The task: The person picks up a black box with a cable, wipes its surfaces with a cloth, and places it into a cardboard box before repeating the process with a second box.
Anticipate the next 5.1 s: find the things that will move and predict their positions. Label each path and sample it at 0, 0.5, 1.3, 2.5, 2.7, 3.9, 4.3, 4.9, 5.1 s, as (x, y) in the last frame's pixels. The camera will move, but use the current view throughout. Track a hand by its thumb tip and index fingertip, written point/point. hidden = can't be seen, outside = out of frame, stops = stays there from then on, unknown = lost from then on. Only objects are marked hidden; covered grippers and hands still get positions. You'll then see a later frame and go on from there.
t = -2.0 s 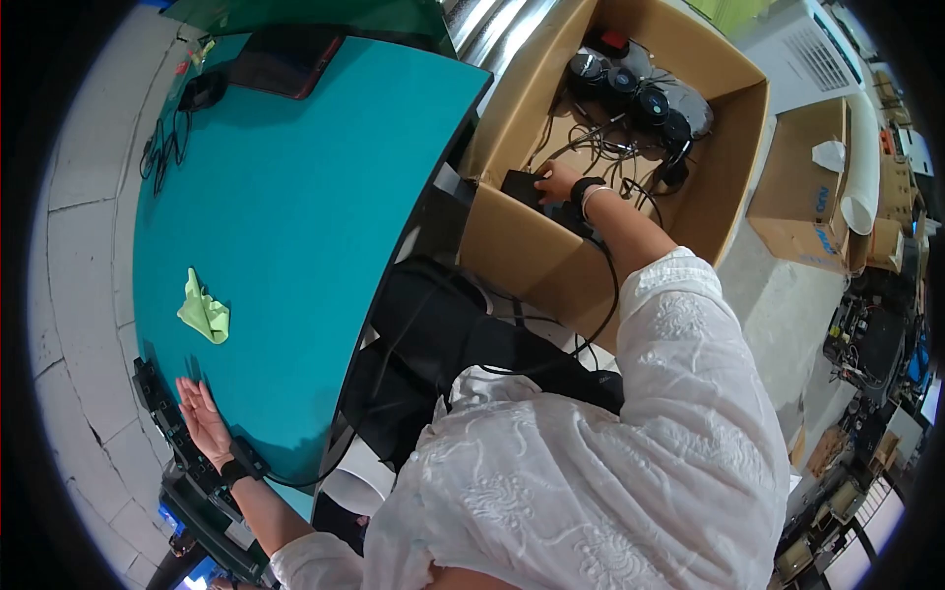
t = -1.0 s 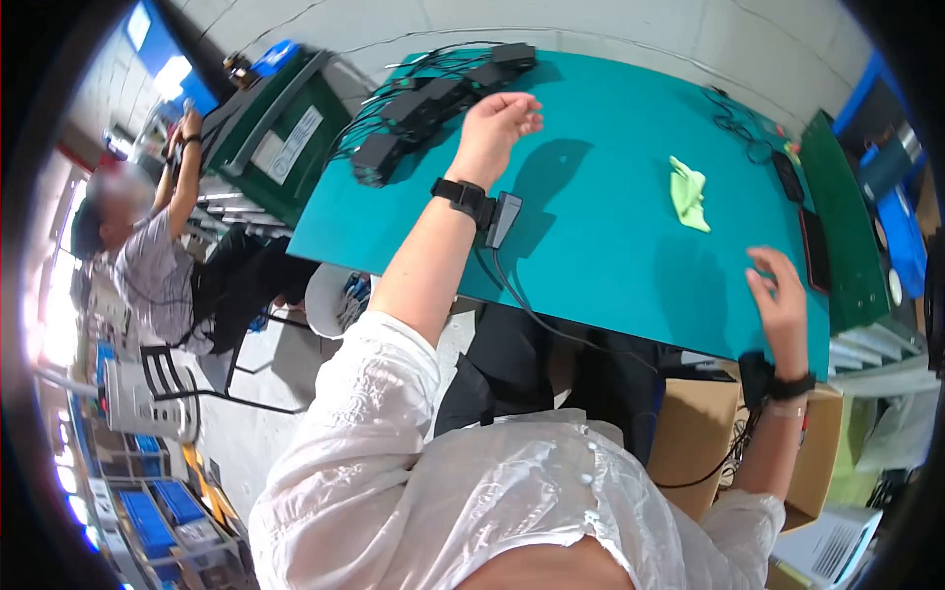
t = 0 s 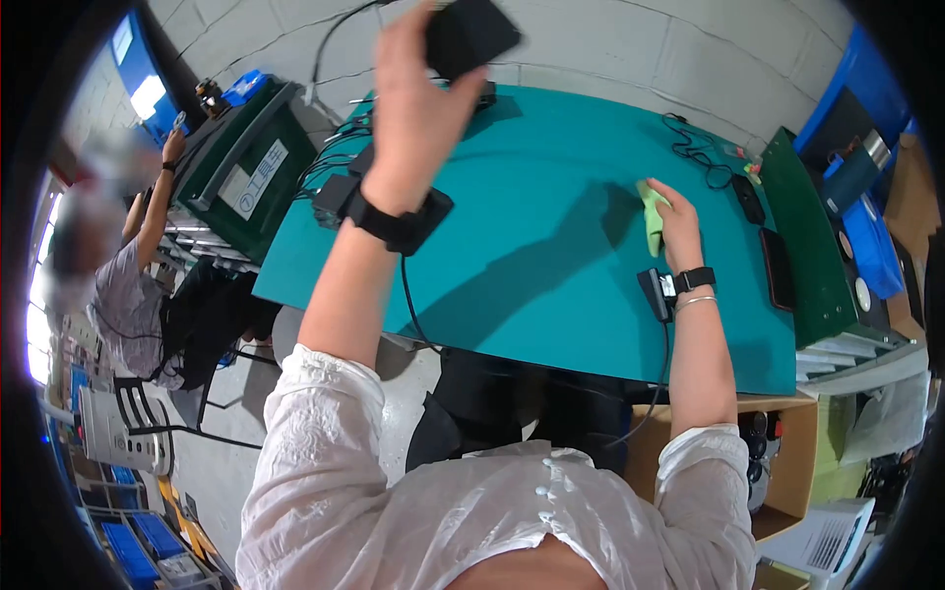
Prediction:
light green cloth: (651, 217) (642, 225) (613, 237) (601, 204) (612, 227) (581, 207) (629, 205) (565, 198) (581, 198)
black box with cable: (470, 35) (630, 181) (575, 189) (582, 198) (584, 192) (573, 198) (560, 189) (549, 177) (545, 174)
left hand: (478, 71)/(441, 10) (609, 204)/(629, 148) (546, 156)/(586, 166) (557, 168)/(584, 179) (560, 164)/(585, 174) (558, 166)/(578, 187) (539, 162)/(578, 187) (529, 164)/(567, 176) (523, 158)/(564, 165)
right hand: (659, 204)/(650, 182) (651, 188)/(643, 170) (602, 200)/(599, 182) (574, 236)/(601, 170) (589, 237)/(594, 200) (579, 232)/(573, 195) (633, 195)/(630, 176) (577, 231)/(559, 198) (596, 221)/(586, 189)

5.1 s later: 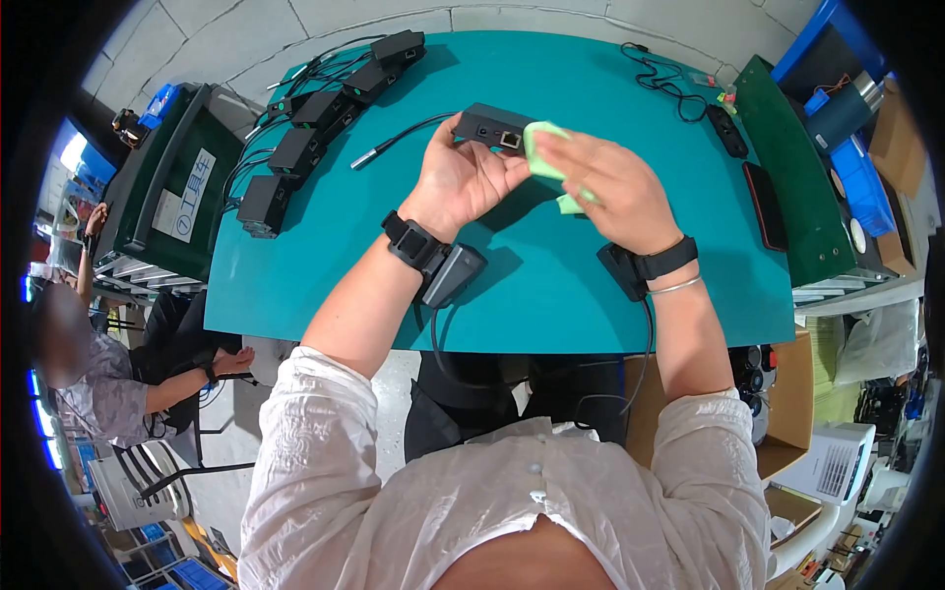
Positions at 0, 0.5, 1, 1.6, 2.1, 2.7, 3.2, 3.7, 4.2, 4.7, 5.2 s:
light green cloth: (546, 155) (517, 176) (579, 126) (626, 148) (623, 127) (552, 156) (622, 150) stops
black box with cable: (496, 130) (518, 144) (535, 155) (520, 147) (540, 164) (533, 175) (545, 152) (562, 158) (549, 157) (533, 139) (516, 119)
left hand: (465, 112)/(518, 115) (486, 116)/(529, 126) (512, 123)/(539, 122) (518, 140)/(521, 126) (547, 168)/(546, 143) (535, 158)/(533, 155) (508, 123)/(539, 133) (545, 163)/(552, 129) (546, 154)/(538, 131) (503, 114)/(523, 134) (468, 97)/(519, 129)
right hand: (568, 179)/(551, 143) (538, 184)/(520, 152) (588, 136)/(586, 112) (621, 146)/(605, 125) (612, 143)/(603, 129) (585, 164)/(561, 142) (556, 177)/(563, 120) (570, 189)/(569, 118) (552, 181)/(555, 151) (569, 156)/(554, 146) (559, 164)/(556, 135)

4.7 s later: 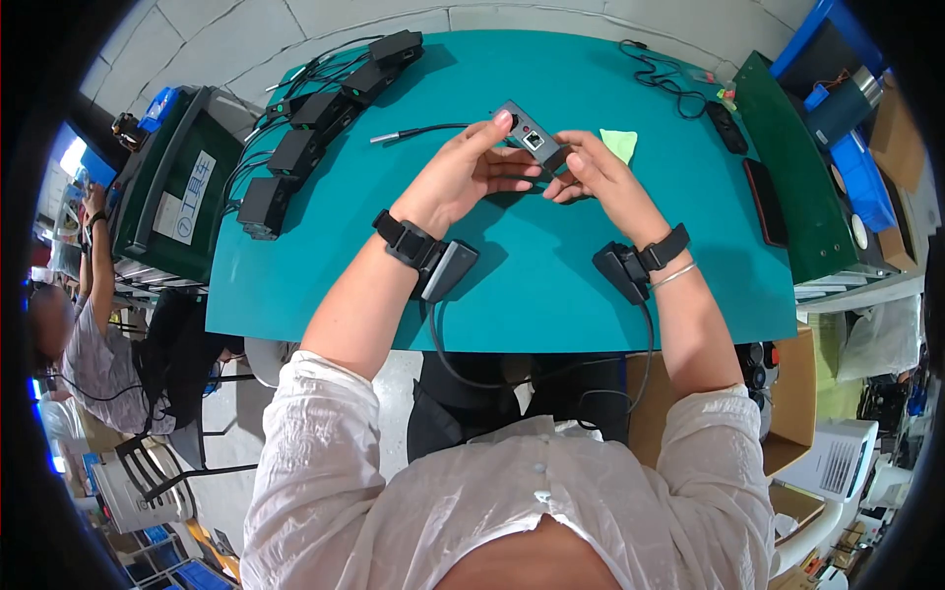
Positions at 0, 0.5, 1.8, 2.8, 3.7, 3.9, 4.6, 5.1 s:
black box with cable: (532, 137) (515, 118) (436, 100) (446, 105) (406, 110) (417, 107) (396, 93) (432, 91)
left hand: (502, 113)/(522, 133) (466, 97)/(518, 128) (388, 83)/(462, 87) (419, 89)/(439, 87) (382, 102)/(400, 102) (397, 108)/(412, 104) (372, 103)/(392, 94) (394, 90)/(420, 78)
right hand: (568, 154)/(553, 144) (559, 162)/(555, 133) (609, 152)/(607, 183) (626, 127)/(627, 116) (652, 119)/(633, 113) (657, 120)/(642, 120) (634, 125)/(627, 113) (659, 120)/(655, 104)

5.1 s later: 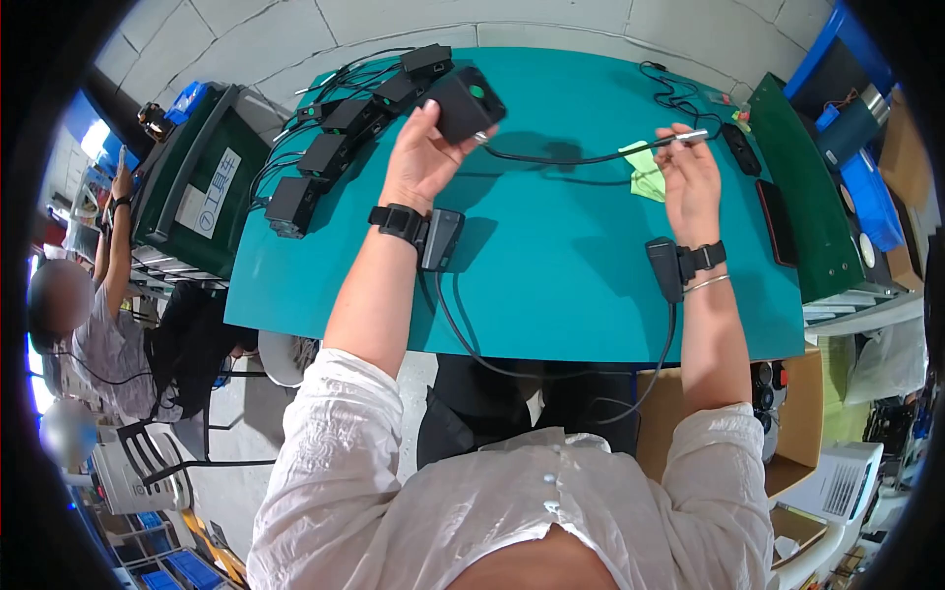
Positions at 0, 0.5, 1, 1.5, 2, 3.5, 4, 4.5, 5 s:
black box with cable: (464, 105) (533, 152) (492, 102) (558, 131) (585, 248) (643, 171) (617, 137) (564, 158) (547, 140)
left hand: (428, 102)/(452, 91) (515, 151)/(517, 129) (469, 108)/(477, 104) (534, 134)/(511, 102) (539, 160)/(544, 114) (474, 110)/(484, 69) (537, 156)/(526, 101) (562, 190)/(545, 113) (525, 129)/(529, 116)
right hand: (676, 141)/(673, 126) (704, 140)/(706, 120) (654, 144)/(683, 106) (596, 164)/(599, 121) (597, 226)/(565, 204) (658, 154)/(624, 131) (649, 142)/(613, 127) (581, 177)/(563, 165) (579, 175)/(574, 166)

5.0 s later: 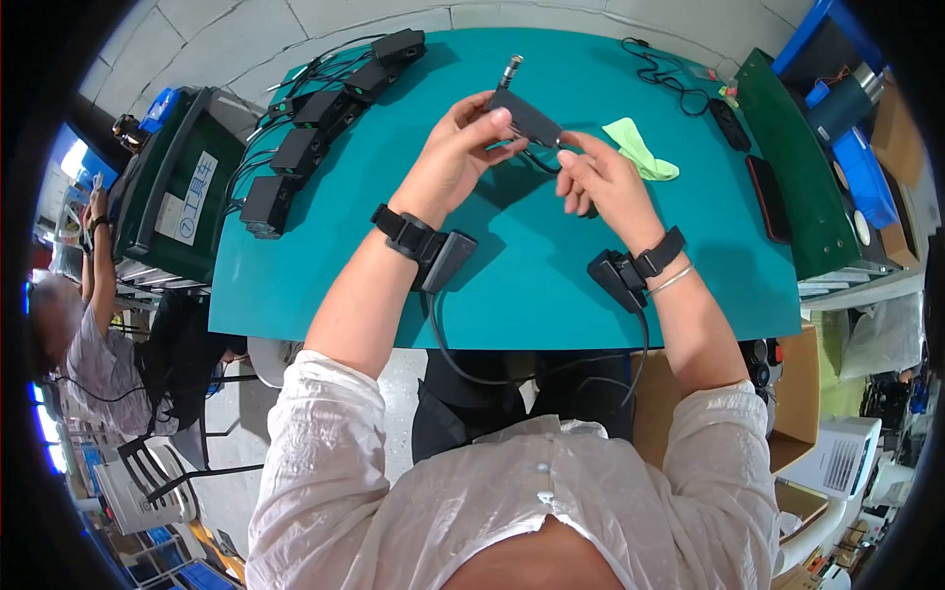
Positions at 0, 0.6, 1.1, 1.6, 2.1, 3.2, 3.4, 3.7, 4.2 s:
black box with cable: (524, 119) (471, 107) (487, 129) (448, 107) (443, 114) (494, 111) (514, 116) (524, 120) (509, 108)
left hand: (500, 109)/(505, 96) (401, 86)/(508, 88) (438, 85)/(522, 92) (390, 96)/(458, 93) (400, 89)/(448, 98) (510, 138)/(466, 66) (517, 158)/(482, 67) (515, 152)/(501, 67) (504, 131)/(478, 71)
right hand: (560, 155)/(554, 146) (559, 162)/(546, 143) (602, 136)/(587, 102) (695, 116)/(680, 102) (693, 118)/(687, 117) (609, 140)/(606, 127) stops

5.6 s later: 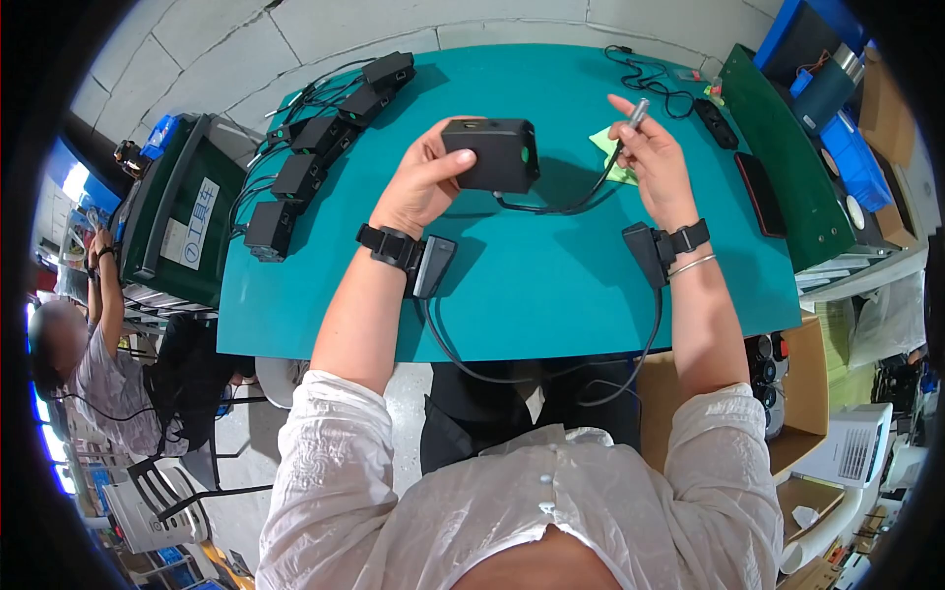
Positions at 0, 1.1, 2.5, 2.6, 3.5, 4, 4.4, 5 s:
black box with cable: (492, 155) (445, 125) (823, 448) (807, 453) (718, 373) (695, 379) (711, 371) hidden
left hand: (466, 147)/(481, 120) (412, 111)/(437, 115) (432, 118)/(476, 112) (434, 120)/(478, 114) (424, 125)/(449, 119) (425, 125)/(453, 119) (422, 125)/(448, 120) (419, 152)/(429, 139)
right hand: (623, 127)/(611, 107) (632, 129)/(647, 119) (836, 450)/(829, 436) (820, 455)/(811, 445) (720, 364)/(718, 376) (690, 368)/(693, 375) (730, 365)/(726, 368) (678, 333)/(674, 347)

